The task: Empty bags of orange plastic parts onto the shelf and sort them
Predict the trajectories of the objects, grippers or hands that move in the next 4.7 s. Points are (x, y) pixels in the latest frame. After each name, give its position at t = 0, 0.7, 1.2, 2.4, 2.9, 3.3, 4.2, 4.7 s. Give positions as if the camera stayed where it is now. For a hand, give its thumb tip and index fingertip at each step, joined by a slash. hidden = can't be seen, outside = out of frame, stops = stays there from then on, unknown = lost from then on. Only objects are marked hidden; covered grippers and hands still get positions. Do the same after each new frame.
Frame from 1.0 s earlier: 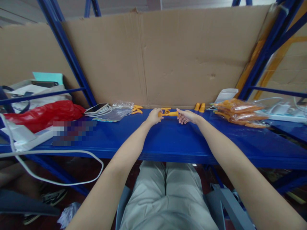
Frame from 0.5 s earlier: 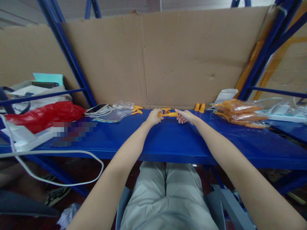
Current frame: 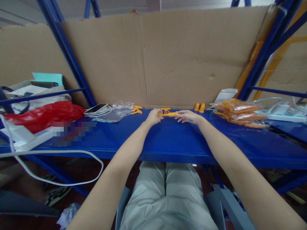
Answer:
orange T-handle corkscrew: (164, 115) (164, 115) (164, 115) (164, 115) (163, 115) (163, 115) (177, 107) (175, 111)
orange plastic corkscrew sleeve: (173, 114) (173, 115) (173, 115) (173, 115) (173, 115) (173, 115) (186, 102) (177, 115)
left hand: (162, 119)/(162, 115) (161, 119)/(162, 115) (162, 119)/(162, 115) (161, 119)/(162, 115) (161, 119)/(162, 115) (162, 117)/(163, 111) (162, 115)/(160, 104) (162, 116)/(162, 108)
right hand: (175, 114)/(174, 114) (174, 109)/(176, 119) (173, 112)/(174, 117) (174, 112)/(174, 116) (174, 111)/(175, 117) (173, 115)/(173, 115) (184, 100)/(186, 99) (176, 117)/(174, 112)

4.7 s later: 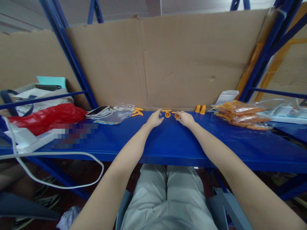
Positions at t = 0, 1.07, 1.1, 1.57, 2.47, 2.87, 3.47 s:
orange T-handle corkscrew: (138, 114) (138, 114) (138, 114) (141, 113) (158, 119) (161, 120) (161, 120)
left hand: (162, 118)/(162, 110) (141, 117)/(135, 112) (141, 117)/(135, 112) (143, 118)/(143, 115) (154, 120)/(158, 116) (157, 120)/(158, 118) (157, 122)/(159, 120)
right hand: (177, 119)/(175, 114) (175, 120)/(173, 120) (175, 120)/(173, 120) (174, 121)/(171, 119) (173, 121)/(172, 118) (173, 121)/(172, 118) (186, 110)/(184, 112)

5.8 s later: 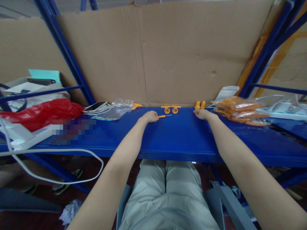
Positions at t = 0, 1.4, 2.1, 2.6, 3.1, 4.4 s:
orange plastic corkscrew sleeve: (197, 109) (175, 113) (173, 112) (174, 112) stops
left hand: (157, 119)/(157, 119) (161, 117)/(162, 113) (160, 117)/(161, 112) (161, 118)/(161, 112) stops
right hand: (194, 114)/(192, 112) (178, 114)/(171, 111) (172, 110)/(175, 111) (174, 113)/(176, 111) (174, 109)/(177, 116) (174, 111)/(178, 117)

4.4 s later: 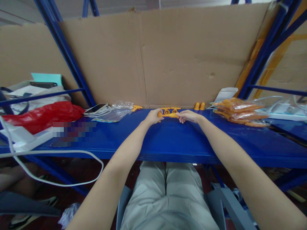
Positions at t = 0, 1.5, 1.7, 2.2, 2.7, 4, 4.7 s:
orange T-handle corkscrew: (163, 115) (163, 115) (163, 115) (163, 115) (163, 115) (182, 106) (183, 109)
orange plastic corkscrew sleeve: (174, 116) (173, 115) (173, 115) (173, 115) (173, 115) (188, 107) (184, 113)
left hand: (163, 119)/(162, 114) (162, 119)/(162, 114) (162, 119)/(162, 114) (162, 119)/(162, 114) (162, 119)/(162, 114) (162, 116)/(161, 106) (162, 116)/(162, 109)
right hand: (173, 112)/(178, 118) (174, 113)/(176, 117) (175, 113)/(176, 118) (175, 110)/(176, 117) (174, 113)/(175, 118) (186, 110)/(183, 105) (185, 114)/(182, 112)

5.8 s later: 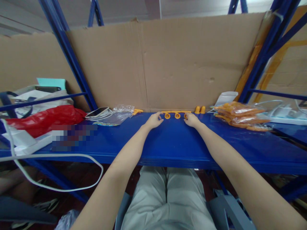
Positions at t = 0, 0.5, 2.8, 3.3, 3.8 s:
orange T-handle corkscrew: (138, 111) (138, 111) (140, 112) (146, 119) (154, 120)
left hand: (162, 120)/(163, 114) (162, 120)/(163, 116) (142, 119)/(141, 115) (158, 120)/(162, 118) (150, 122)/(151, 120)

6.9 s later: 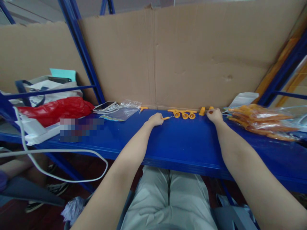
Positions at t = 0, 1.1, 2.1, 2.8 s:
orange plastic corkscrew sleeve: (211, 110) (213, 115) (195, 114) (190, 117)
left hand: (161, 122)/(162, 122) (163, 121)/(164, 121) (165, 118)/(167, 118) (168, 118)/(169, 117)
right hand: (207, 113)/(206, 112) (209, 117)/(215, 115) (195, 117)/(191, 113) (191, 118)/(185, 115)

